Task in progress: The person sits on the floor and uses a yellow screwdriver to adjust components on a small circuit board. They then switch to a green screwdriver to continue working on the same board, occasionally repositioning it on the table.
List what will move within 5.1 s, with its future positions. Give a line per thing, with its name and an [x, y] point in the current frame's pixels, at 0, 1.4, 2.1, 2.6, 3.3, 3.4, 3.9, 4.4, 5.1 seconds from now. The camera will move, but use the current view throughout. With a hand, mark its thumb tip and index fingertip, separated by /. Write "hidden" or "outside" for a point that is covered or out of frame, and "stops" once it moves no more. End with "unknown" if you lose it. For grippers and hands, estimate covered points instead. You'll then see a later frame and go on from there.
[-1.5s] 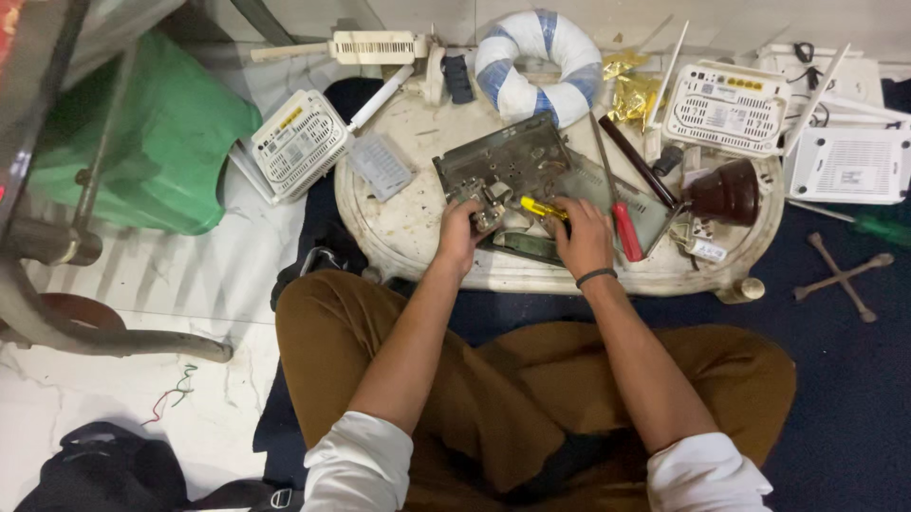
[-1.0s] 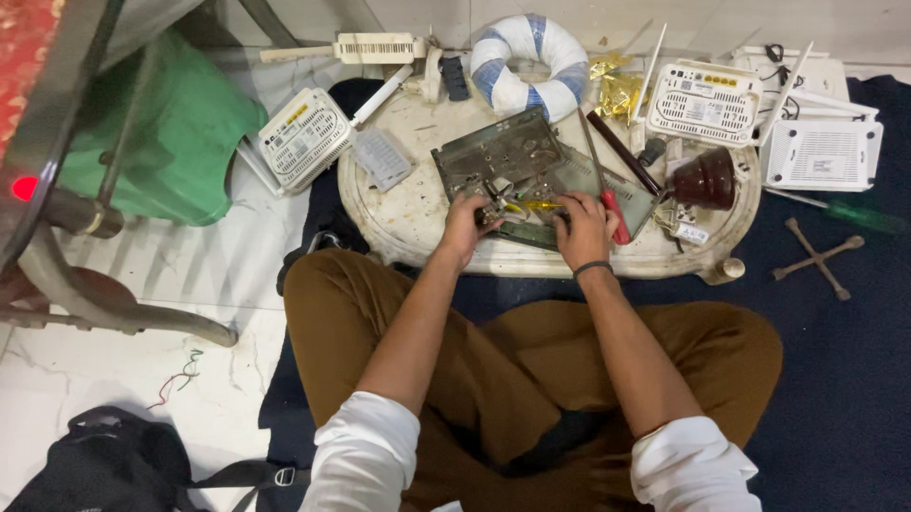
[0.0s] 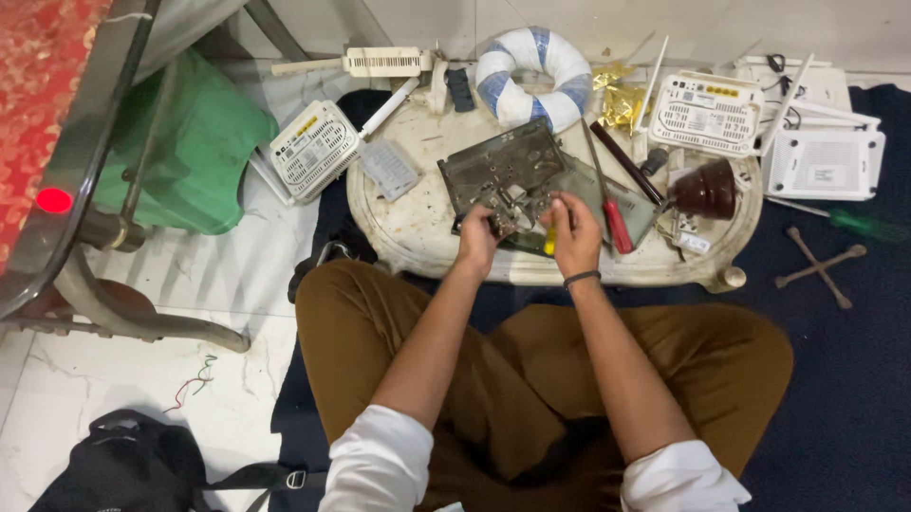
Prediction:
yellow screwdriver: [549, 238] hidden [561, 211] [611, 210] [581, 187] [567, 191] [558, 186] stops
small square circuit board: [510, 215] [519, 192] [516, 201] [522, 202] [519, 200] [519, 195] stops
left hand: [488, 203]/[501, 198] [510, 197]/[520, 193] [511, 204]/[514, 193] [519, 203]/[516, 195] [521, 200]/[519, 199] [520, 198]/[519, 197] [524, 196]/[524, 195] [525, 189]/[525, 180] [527, 191]/[525, 178]
right hand: [556, 205]/[555, 197] [539, 193]/[533, 175] [570, 191]/[559, 179] [578, 189]/[565, 191] [562, 186]/[556, 179] [550, 192]/[541, 186] [547, 198]/[545, 197] stops

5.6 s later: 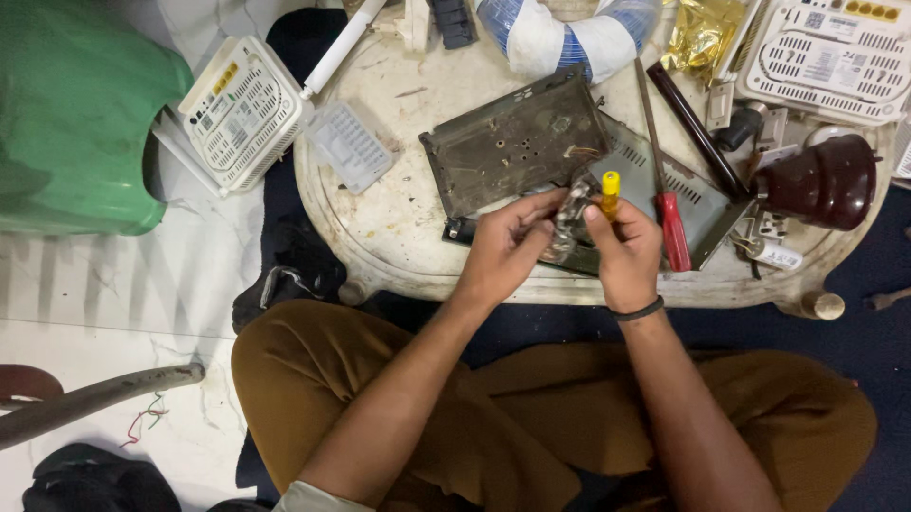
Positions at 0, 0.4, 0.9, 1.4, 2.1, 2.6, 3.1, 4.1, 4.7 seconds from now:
yellow screwdriver: [609, 196] [615, 204] [627, 205] [607, 209] [705, 191] [648, 214] [643, 218] [633, 204] [631, 207]
small square circuit board: [571, 213] [566, 211] [561, 208] [542, 221] [533, 198] [537, 201] stops
small metal shield cover: hidden hidden hidden [566, 221] [561, 190] [565, 203] [565, 202] [569, 210] [571, 208]
left hand: [555, 218]/[568, 184] [545, 208]/[562, 212] [532, 208]/[563, 205] [510, 188]/[557, 209] [524, 196]/[537, 188] [540, 207]/[541, 195] [547, 209]/[543, 196] [554, 216]/[554, 204] [557, 214]/[553, 207]
right hand: [590, 211]/[585, 205] [590, 214]/[584, 207] [597, 215]/[590, 204] [579, 225]/[586, 214] [681, 204]/[651, 188] [609, 202]/[605, 203] [599, 208]/[601, 205] [608, 202]/[600, 200] [606, 203]/[595, 205]

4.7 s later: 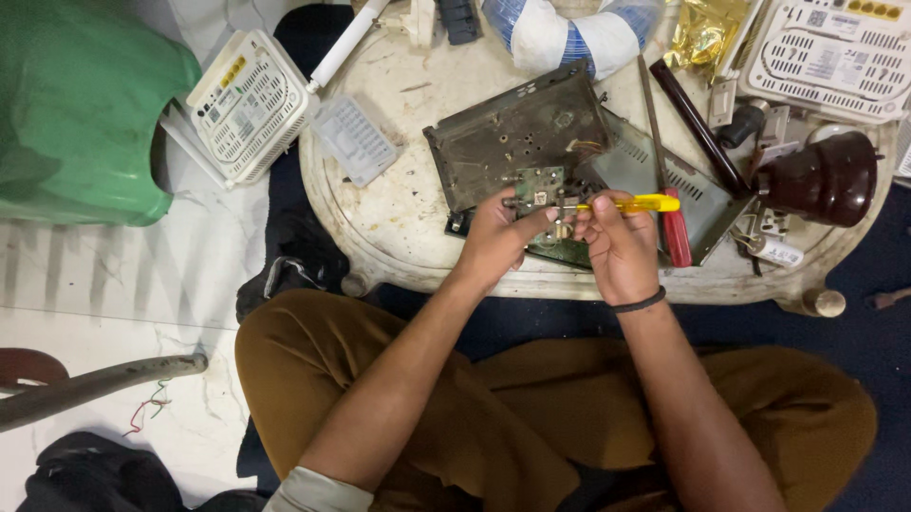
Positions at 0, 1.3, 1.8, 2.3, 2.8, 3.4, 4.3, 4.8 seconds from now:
yellow screwdriver: [629, 205] [635, 206] [636, 219] [656, 208] [646, 210] [638, 208] [643, 206] [632, 207]
left hand: [555, 212]/[551, 205] [544, 203]/[544, 193] [542, 200]/[538, 187] [549, 202]/[546, 186] [551, 204]/[541, 189] stops
right hand: [604, 201]/[593, 203] [599, 199]/[593, 196] [592, 205]/[594, 196] [627, 190]/[619, 187] [609, 196]/[603, 194] [605, 201]/[600, 191] [610, 196]/[599, 195] [567, 217]/[587, 197]

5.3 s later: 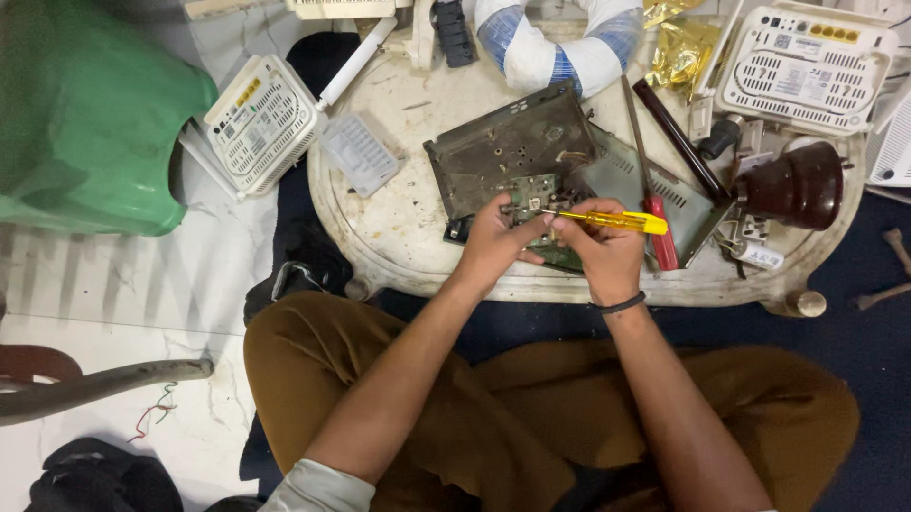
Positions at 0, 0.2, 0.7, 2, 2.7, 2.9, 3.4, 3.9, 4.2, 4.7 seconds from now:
yellow screwdriver: [615, 220] [609, 222] [644, 206] [546, 269] [592, 207] [582, 212] [583, 222] [543, 254] [533, 260] [524, 263]
small square circuit board: [534, 206] [533, 206] [489, 190] [486, 176] [528, 204] [532, 209] [534, 213] [527, 206] [525, 200] [510, 193]
small metal shield cover: hidden hidden [512, 185] [511, 179] [548, 203] [558, 217] hidden hidden hidden hidden
left hand: [545, 220]/[541, 206] [545, 219]/[540, 205] [502, 187]/[498, 178] [499, 183]/[493, 171] [521, 196]/[527, 189] [521, 191]/[537, 196] [523, 193]/[551, 199] [510, 189]/[535, 193] [507, 189]/[538, 171] [529, 203]/[529, 189]
right hand: [560, 223]/[576, 209] [554, 226]/[572, 210] [603, 202]/[613, 188] [523, 272]/[523, 259] [572, 214]/[572, 210] [558, 221]/[560, 205] [558, 222]/[579, 232] [547, 246]/[550, 211] [540, 242]/[539, 211] [543, 257]/[527, 213]

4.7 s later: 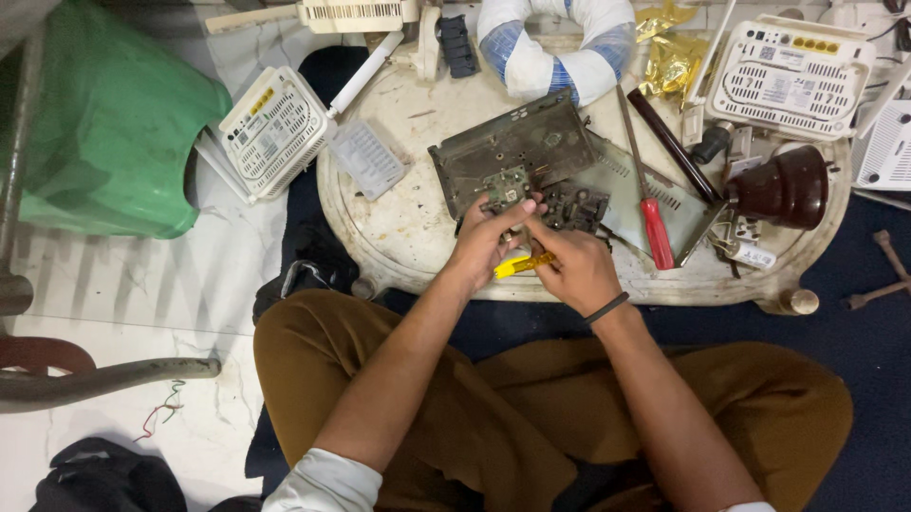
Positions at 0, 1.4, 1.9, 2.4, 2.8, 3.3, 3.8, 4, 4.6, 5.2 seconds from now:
yellow screwdriver: [524, 263] [587, 210] [586, 210] [582, 218] [578, 219] [593, 205] [582, 208] [577, 214] [559, 231] [559, 223]
small square circuit board: [510, 196] [540, 210] [543, 216] [543, 224] [542, 215] [529, 202] [525, 207] [522, 206] [515, 219] [517, 212]
left hand: [527, 205]/[528, 193] [544, 220]/[540, 209] [549, 224]/[545, 200] [554, 226]/[551, 204] [550, 224]/[547, 213] [536, 208]/[540, 204] [520, 207]/[519, 191] [520, 207]/[523, 182] [502, 212]/[529, 183] [505, 208]/[526, 183]
right hand: [541, 258]/[526, 214] [560, 218]/[559, 214] [559, 223]/[558, 217] [562, 221]/[567, 230] [560, 221]/[564, 229] [568, 215]/[561, 209] [555, 227]/[557, 211] [549, 234]/[553, 217] [534, 254]/[540, 232] [541, 240]/[543, 219]

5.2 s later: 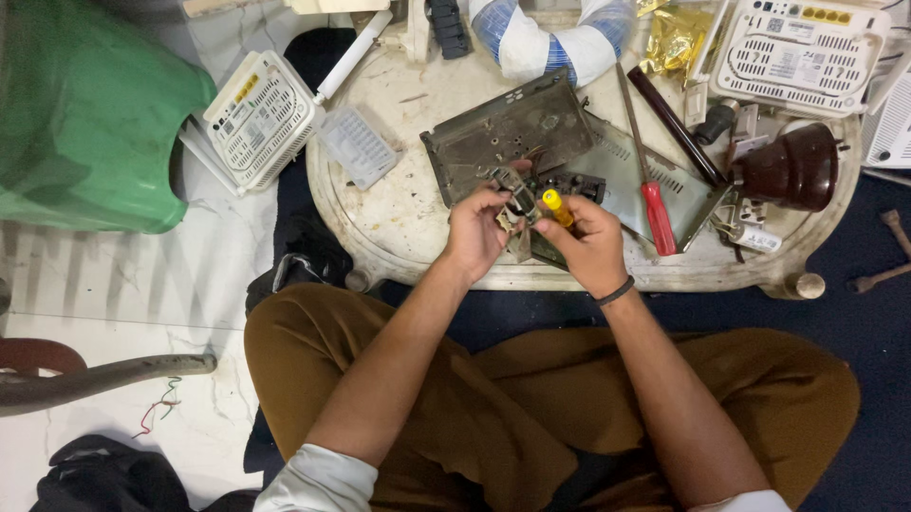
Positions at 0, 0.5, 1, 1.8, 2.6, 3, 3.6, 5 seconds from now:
yellow screwdriver: [558, 209] [572, 193] [626, 177] [603, 222] [603, 224] [601, 226] [610, 220] [618, 225]
left hand: [501, 194]/[523, 167] [508, 192]/[513, 183] [505, 190]/[508, 181] [501, 193]/[509, 192] [510, 191]/[511, 178] [522, 192]/[516, 182] [525, 196]/[514, 181] [527, 202]/[525, 189]
right hand: [540, 226]/[541, 205] [556, 207]/[552, 193] [607, 192]/[585, 181] [568, 212]/[565, 208] [566, 209]/[564, 205] [563, 219]/[556, 207] [574, 203]/[570, 199] [584, 207]/[580, 206]

